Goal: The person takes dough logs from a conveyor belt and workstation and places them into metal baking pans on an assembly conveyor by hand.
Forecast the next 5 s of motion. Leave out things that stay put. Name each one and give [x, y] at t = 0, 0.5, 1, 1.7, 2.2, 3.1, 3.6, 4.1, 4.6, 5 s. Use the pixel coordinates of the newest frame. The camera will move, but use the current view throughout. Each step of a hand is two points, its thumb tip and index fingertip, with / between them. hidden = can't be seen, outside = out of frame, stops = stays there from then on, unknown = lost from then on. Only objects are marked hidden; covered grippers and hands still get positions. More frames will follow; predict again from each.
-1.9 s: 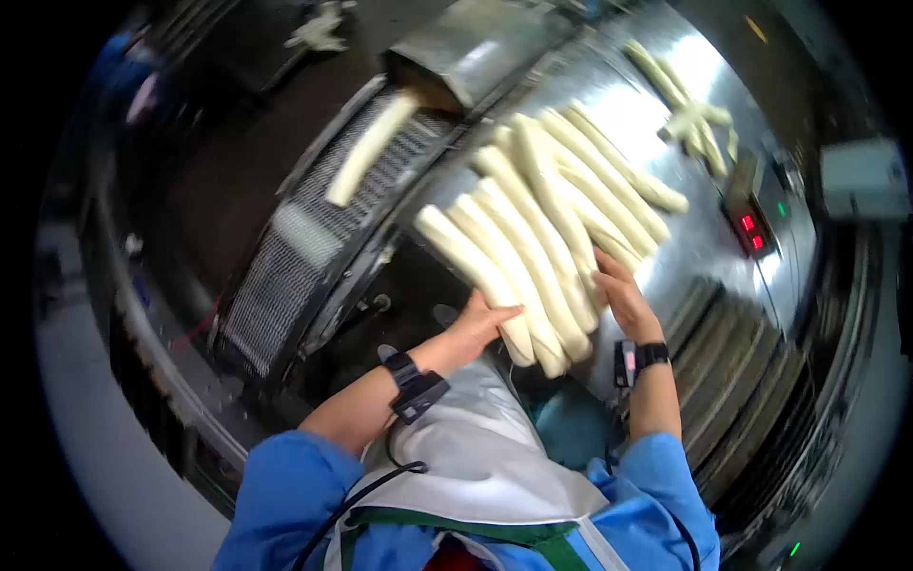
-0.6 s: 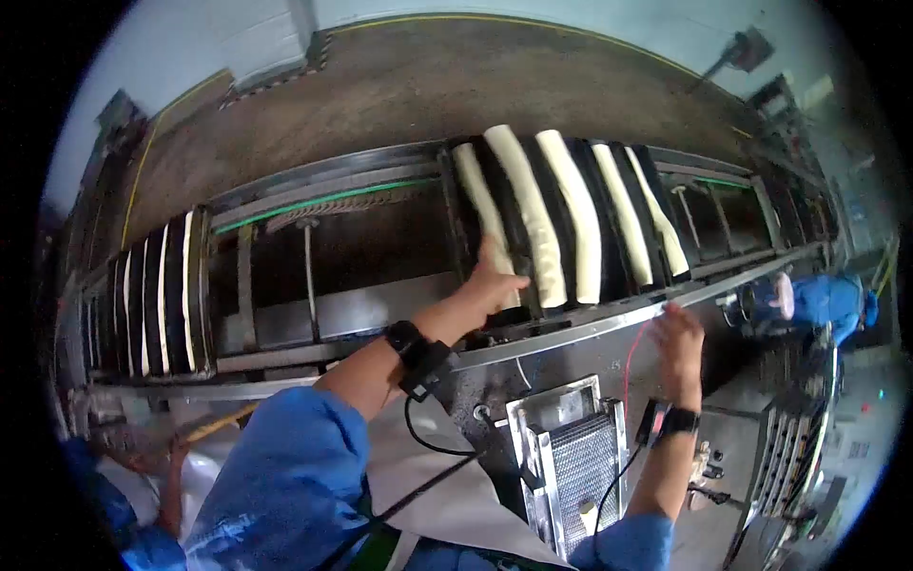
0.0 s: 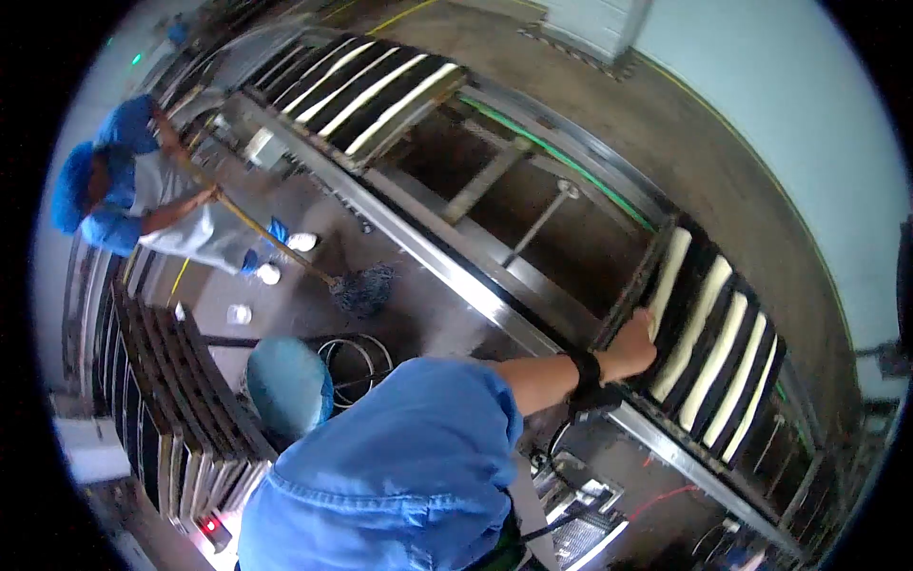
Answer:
dough log: [666, 281] [383, 309] [324, 299] [324, 299] [324, 299] hidden hidden hidden hidden hidden
dough log: [693, 328] [693, 328] [637, 268] [424, 204] [424, 204] [424, 204] hidden hidden hidden hidden
dough log: [716, 360] [716, 360] [716, 360] [633, 246] [581, 226] [502, 172] hidden hidden hidden hidden
dough log: hidden hidden hidden hidden hidden hidden outside [349, 570] outside outside
left hand: [639, 346]/[646, 318] [605, 352]/[615, 313] [598, 348]/[621, 312] [609, 331]/[612, 293] [574, 336]/[565, 261] [651, 11]/outside [646, 534]/[668, 530] outside [507, 563]/outside [518, 569]/outside
right hand: [578, 509]/[599, 509] [580, 394]/[607, 385] [571, 379]/[602, 369] [566, 376]/[603, 366] [563, 376]/[602, 366] outside outside [321, 537]/[300, 545] [328, 558]/outside outside

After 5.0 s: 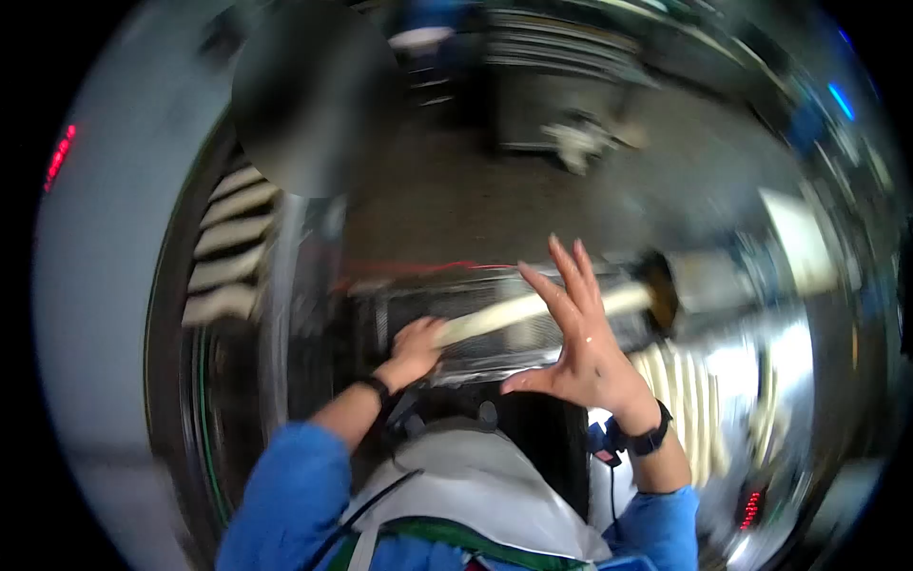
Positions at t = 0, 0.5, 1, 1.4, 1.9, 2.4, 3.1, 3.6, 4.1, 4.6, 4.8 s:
dough log: [492, 317] [502, 307] [451, 301] [422, 275] [439, 167] outside [160, 98] [183, 187] [180, 236] [156, 263] [98, 319]
dough log: [622, 300] [622, 300] [622, 300] [631, 268] [721, 276] [710, 361] hidden hidden hidden hidden hidden
pair of dough logs: hidden hidden hidden hidden hidden [742, 364] [715, 322] [293, 52] [230, 200] stops
dough log: hidden hidden hidden hidden hidden [687, 264] [687, 264] [687, 264] [687, 264] [519, 159] [294, 149]
left hand: [442, 343]/[449, 316] [451, 321]/[456, 306] [428, 315]/[432, 298] [425, 294]/[423, 312] [467, 158]/[485, 169] [399, 37]/[420, 42] [170, 100]/[176, 101] [260, 208]/[253, 221] [242, 270]/[231, 283] [234, 305]/[219, 313] [214, 295]/[209, 303]
right hand: [520, 387]/[537, 281] [409, 319]/[353, 262] [543, 311]/[531, 264] [579, 287]/[577, 258] [755, 310]/[759, 304] [717, 440]/[751, 418] [691, 318]/[700, 296] [302, 47]/[309, 54] [553, 220]/[543, 191] [520, 178]/[515, 165] [375, 119]/[378, 94]

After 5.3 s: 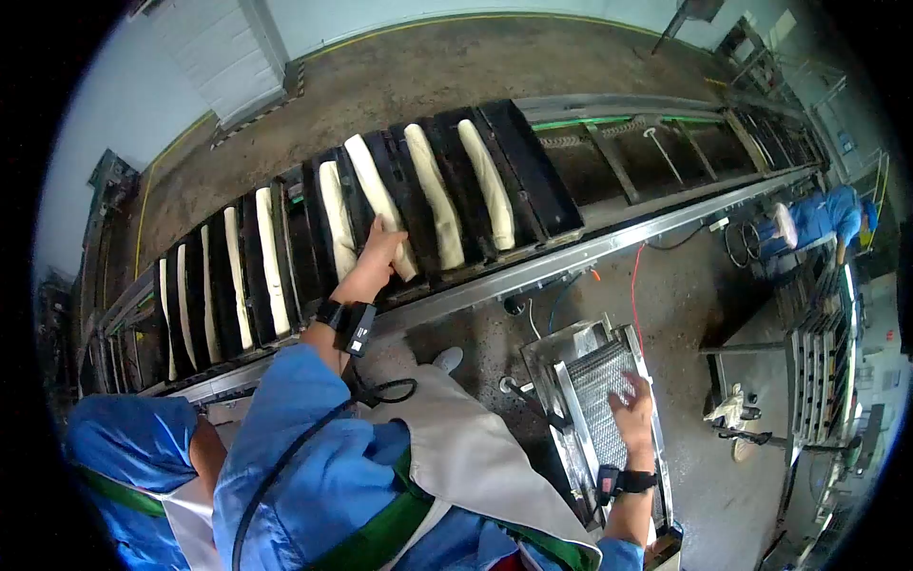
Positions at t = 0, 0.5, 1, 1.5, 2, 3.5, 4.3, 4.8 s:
pair of dough logs: [461, 190] [461, 190] [360, 229] [312, 235] [312, 235] hidden hidden hidden
dough log: [379, 204] [340, 225] [293, 238] [293, 238] [293, 238] hidden hidden hidden
dough log: hidden [643, 515] [644, 409] [385, 204] [342, 224] hidden hidden hidden
dough log: hidden hidden hidden hidden hidden [644, 487] [634, 474] [641, 534]
left hand: [405, 230]/[376, 217] [350, 232]/[335, 218] [360, 213]/[350, 195] [385, 216]/[376, 192] [333, 215]/[340, 196] [597, 140]/[598, 141] [735, 196]/[736, 194] [629, 257]/[637, 246]
right hand: [612, 400]/[624, 377] [618, 490]/[643, 478] [681, 446]/[705, 406] [513, 345]/[510, 313] [576, 389]/[574, 376] [590, 442]/[621, 416] [594, 430]/[619, 411] [628, 565]/[630, 563]

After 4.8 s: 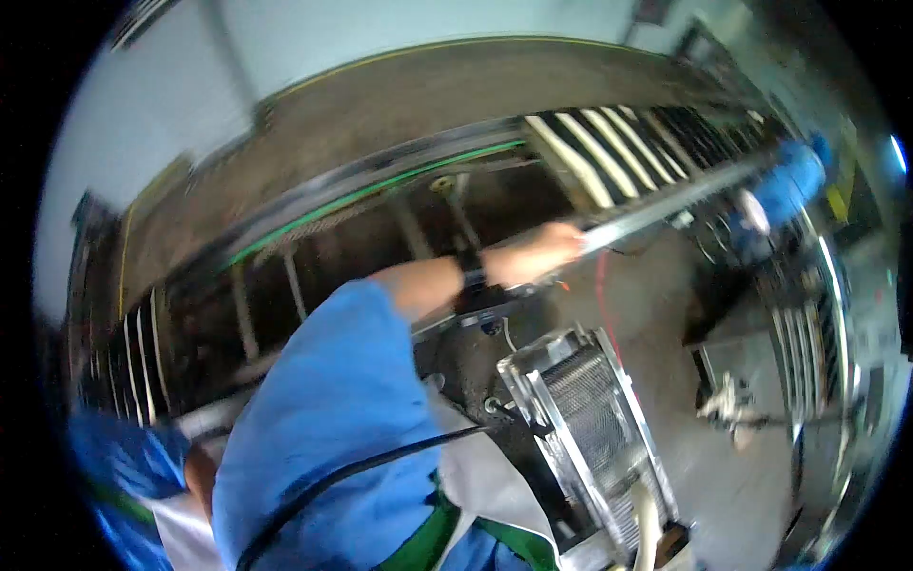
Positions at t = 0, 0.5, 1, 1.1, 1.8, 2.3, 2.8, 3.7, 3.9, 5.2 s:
dough log: [646, 524] outside outside outside outside outside outside hidden hidden hidden
dough log: [658, 532] [658, 532] [663, 543] [661, 543] [657, 485] [655, 460] [666, 440] [641, 108] [523, 90] [523, 90]
pair of dough logs: hidden hidden outside outside outside outside outside [702, 130] [566, 96] [566, 96]
dough log: hidden hidden hidden hidden [625, 517] [625, 517] [625, 517] [625, 517] [625, 517] [638, 409]
left hand: [578, 257]/[586, 247] [566, 412]/[580, 410] [638, 486]/[657, 481] [631, 491]/[653, 484] [600, 453]/[620, 443] [604, 437]/[622, 427] [623, 419]/[611, 422] [611, 158]/[605, 169] [557, 85]/[556, 97] [555, 269]/[556, 268]
right hand: [640, 556]/[642, 554] outside outside outside outside outside outside [740, 184]/[734, 181] [687, 240]/[685, 231] [604, 389]/[627, 375]

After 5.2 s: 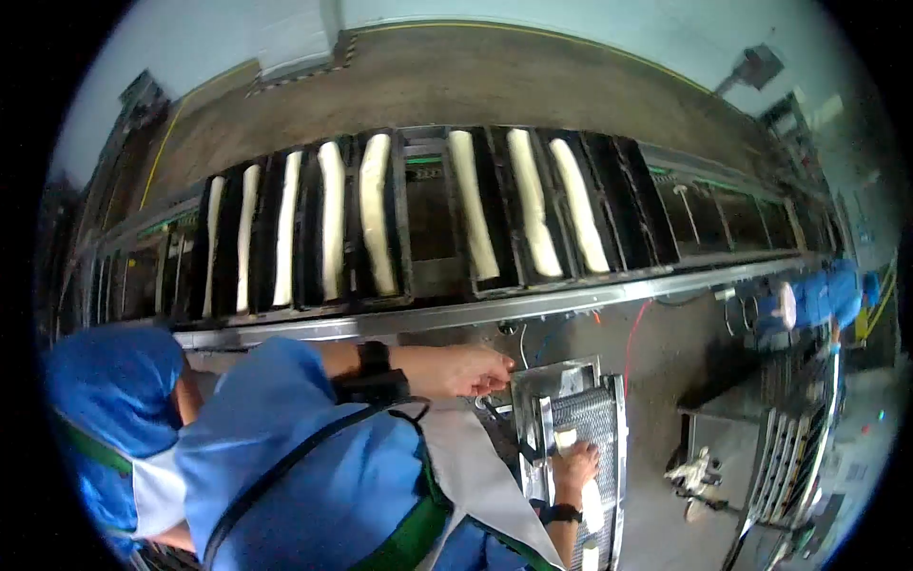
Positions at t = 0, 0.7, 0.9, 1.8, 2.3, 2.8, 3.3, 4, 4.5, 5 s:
dough log: [582, 478] [689, 368] [589, 196] [475, 183] [475, 183] [475, 183] [475, 183] hidden hidden hidden
dough log: [591, 558] hidden hidden [600, 483] [603, 473] [592, 266] [394, 190] [348, 213] hidden hidden
dough log: hidden hidden hidden hidden hidden hidden hidden [624, 483] [612, 497] outside
left hand: [514, 358]/[518, 352] [537, 227]/[534, 216] [544, 230]/[541, 216] [478, 204]/[484, 199] [597, 150]/[622, 149] [432, 164]/[427, 155] [436, 175]/[410, 170] [785, 404]/[779, 411] [531, 231]/[525, 226] [619, 393]/[632, 382]
right hand: [553, 455]/[580, 446] [732, 377]/[741, 369] [673, 301]/[669, 284] [584, 490]/[609, 476] [590, 457]/[605, 449] [590, 316]/[607, 272] [598, 394]/[604, 375] [604, 422]/[625, 410] [577, 461]/[597, 452] outside

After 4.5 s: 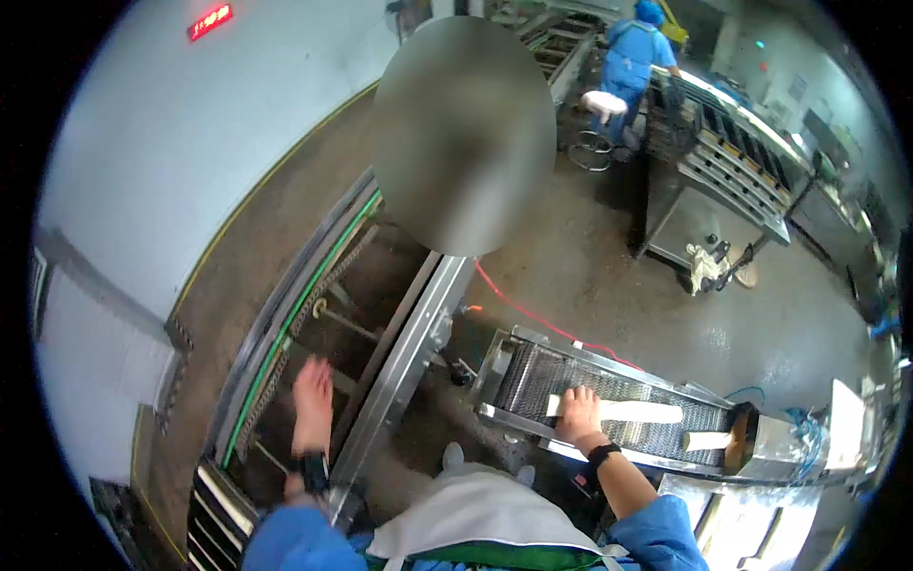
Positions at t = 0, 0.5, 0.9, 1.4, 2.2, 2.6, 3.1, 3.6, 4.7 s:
dough log: [618, 411] [699, 462] [685, 550] [697, 548] hidden hidden hidden hidden hidden
dough log: [706, 441] [706, 441] [706, 441] [688, 434] [692, 503] hidden hidden hidden [679, 557]
dough log: hidden hidden hidden hidden hidden [706, 485] [683, 465] [678, 464] [654, 561]
left hand: [309, 362]/[315, 356] [477, 372]/[478, 351] [592, 430]/[601, 415] [466, 441]/[468, 428] [330, 301]/[336, 288] [302, 260]/[306, 258] [360, 271]/[353, 248] [372, 306]/[362, 282] [540, 292]/[551, 276]
right hand: [563, 420]/[569, 397] [723, 500]/[730, 495] outside [631, 443]/[639, 421] [686, 503]/[694, 493] [684, 493]/[696, 480] [642, 456]/[651, 428] [655, 467]/[656, 447] outside

